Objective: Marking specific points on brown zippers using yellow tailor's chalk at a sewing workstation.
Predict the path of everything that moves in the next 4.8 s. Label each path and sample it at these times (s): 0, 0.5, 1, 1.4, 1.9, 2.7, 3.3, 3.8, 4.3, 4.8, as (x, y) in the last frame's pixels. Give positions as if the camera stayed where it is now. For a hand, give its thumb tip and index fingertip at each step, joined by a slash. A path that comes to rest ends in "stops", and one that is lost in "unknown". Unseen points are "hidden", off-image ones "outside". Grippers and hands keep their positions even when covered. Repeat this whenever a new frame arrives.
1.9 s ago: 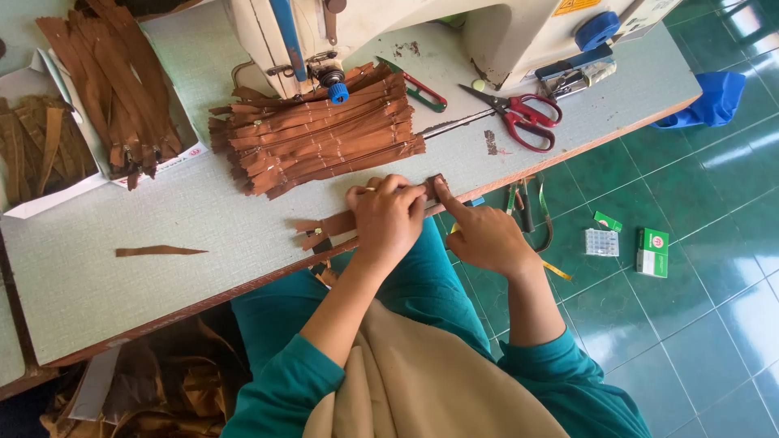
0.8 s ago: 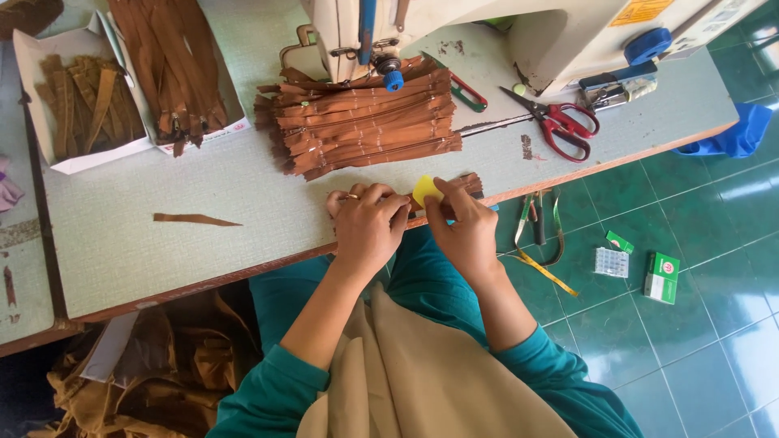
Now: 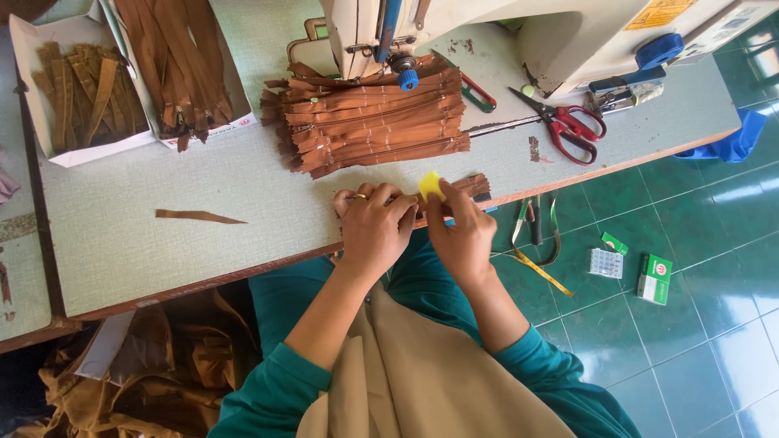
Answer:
yellow tailor's chalk: (430, 185) (433, 202) (434, 212) (434, 206) (424, 190) (440, 234) (439, 233) (443, 228) (410, 194) (420, 193)
left hand: (420, 204)/(416, 202) (424, 203)/(420, 201) (425, 203)/(420, 203) (424, 203)/(419, 203) (418, 207)/(415, 205) (415, 206)/(415, 205) (392, 206)/(395, 207) stops
right hand: (436, 197)/(439, 185) (440, 213)/(444, 201) (440, 221)/(444, 210) (441, 215)/(444, 204) (431, 198)/(432, 187) (446, 244)/(429, 204) (446, 244)/(427, 203) (451, 232)/(434, 195) (416, 204)/(419, 185) (425, 204)/(431, 188)

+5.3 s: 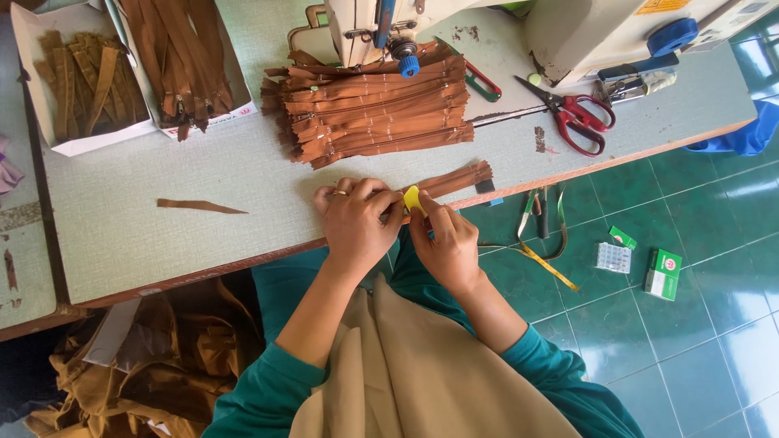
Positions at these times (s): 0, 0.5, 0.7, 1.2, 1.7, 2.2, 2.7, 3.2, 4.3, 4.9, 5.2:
yellow tailor's chalk: (413, 198) (434, 178) (416, 175) (419, 176) (403, 185) (379, 194) (376, 187) (376, 207) (493, 143) (488, 53) (491, 55)
brown zipper: (425, 190) (425, 190) (425, 190) (425, 190) (425, 190) (425, 190) (425, 190) (425, 190) (417, 194) (391, 104) (387, 109)
left hand: (398, 191)/(401, 198) (397, 195)/(398, 201) (396, 197)/(398, 199) (344, 204)/(358, 201) (360, 205)/(362, 208) (363, 206)/(360, 206) (366, 208)/(361, 208) (363, 207)/(363, 207) (362, 211)/(356, 208) (327, 117)/(319, 108) (299, 111)/(283, 91)
right hand: (419, 211)/(422, 196) (441, 186)/(446, 166) (423, 187)/(426, 165) (425, 186)/(429, 163) (412, 194)/(418, 170) (386, 200)/(387, 178) (381, 197)/(383, 178) (382, 215)/(382, 198) (478, 176)/(489, 148) (467, 84)/(482, 57) (466, 80)/(483, 58)

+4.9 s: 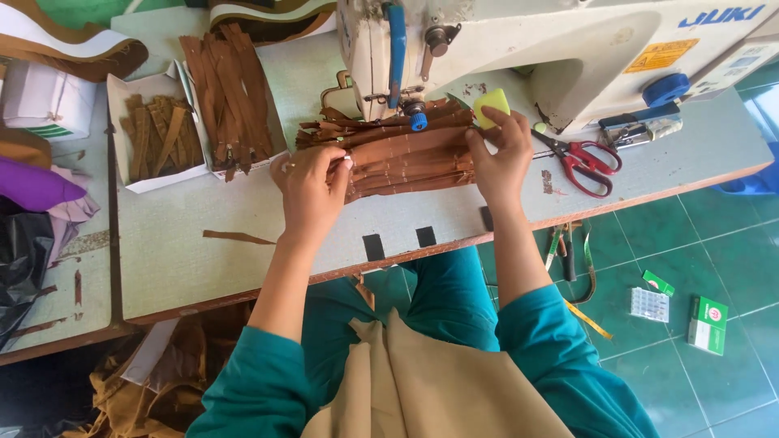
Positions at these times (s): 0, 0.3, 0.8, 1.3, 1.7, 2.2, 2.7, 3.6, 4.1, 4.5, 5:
yellow tailor's chalk: (491, 107) (492, 109) (500, 169) (496, 171) (494, 171) (440, 183) (476, 180) (540, 168) stops
brown zipper: hidden hidden hidden (236, 108) (231, 116) (395, 263) (416, 241) (434, 237) (428, 240) (439, 237) (430, 233)
left hand: (349, 162)/(343, 154) (326, 157)/(313, 140) (259, 149)/(250, 151) (227, 139)/(230, 142) (209, 143)/(214, 143) (379, 245)/(385, 261) (371, 242)/(367, 247) (382, 250)/(382, 236) (369, 265)/(381, 249) (394, 254)/(401, 237) (479, 225)/(479, 218)
right hand: (473, 133)/(485, 111) (471, 130)/(485, 112) (484, 186)/(493, 171) (483, 187)/(489, 174) (482, 187)/(487, 174) (415, 258)/(439, 187) (468, 220)/(473, 183) (506, 210)/(537, 170) (495, 220)/(533, 174) stops

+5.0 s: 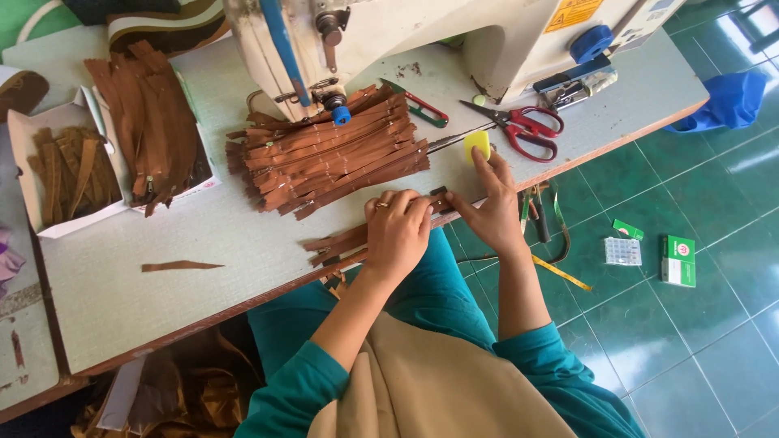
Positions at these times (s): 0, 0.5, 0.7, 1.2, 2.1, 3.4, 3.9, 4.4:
yellow tailor's chalk: (476, 146) (478, 144) (460, 180) (440, 192) (442, 204) (453, 191) (453, 191) (432, 196)
left hand: (429, 208)/(428, 202) (428, 208)/(429, 201) (430, 209)/(429, 203) (429, 214)/(431, 203) (428, 218)/(432, 204) (428, 219)/(434, 203) (365, 235)/(376, 227) (369, 239)/(386, 227)
right hand: (449, 196)/(473, 147) (454, 188)/(476, 148) (462, 192)/(465, 168) (443, 204)/(442, 183) (448, 217)/(448, 198) (463, 207)/(439, 200) (473, 212)/(440, 202) (445, 206)/(429, 179)

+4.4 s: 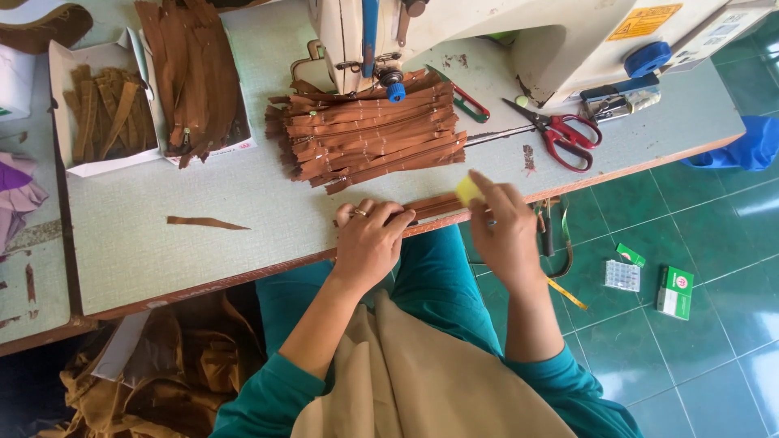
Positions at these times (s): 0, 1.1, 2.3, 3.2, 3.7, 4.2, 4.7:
yellow tailor's chalk: (469, 190) (428, 215) (427, 178) (415, 212) (406, 215) (407, 214) (421, 244)
left hand: (397, 224)/(416, 215) (396, 228)/(415, 217) (382, 226)/(396, 222) stops
right hand: (479, 201)/(468, 172) (433, 228)/(432, 204) (434, 187)/(434, 162) (421, 219)/(420, 201) (411, 225)/(411, 208) (413, 222)/(411, 205) (427, 251)/(403, 217)

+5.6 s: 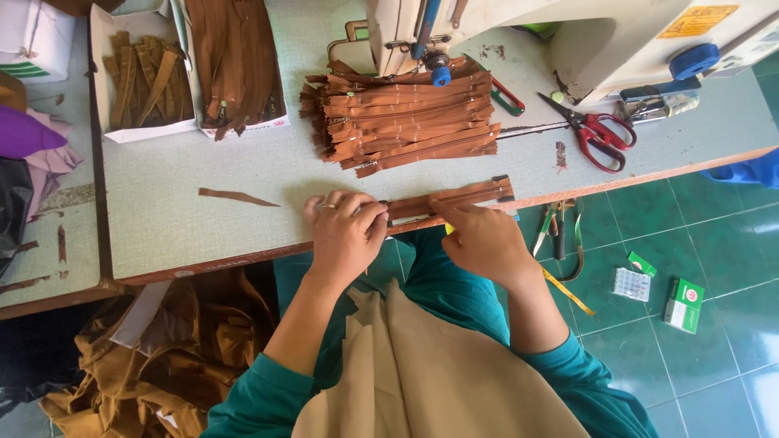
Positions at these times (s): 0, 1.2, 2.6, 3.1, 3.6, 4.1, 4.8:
yellow tailor's chalk: (449, 227) (406, 203) (524, 171) (527, 155) (528, 157) (531, 156) (534, 163)
brown zipper: (427, 204) (427, 204) (437, 206) (433, 200) (436, 193) (436, 197) (474, 191)
left hand: (382, 213)/(383, 212) (383, 210)/(383, 213) (395, 230)/(388, 210) (389, 214)/(382, 212) (386, 203)/(383, 204) (386, 207)/(373, 194) (461, 199)/(473, 183)
right hand: (454, 235)/(437, 209) (413, 209)/(408, 189) (499, 208)/(515, 172) (513, 181)/(525, 156) stops

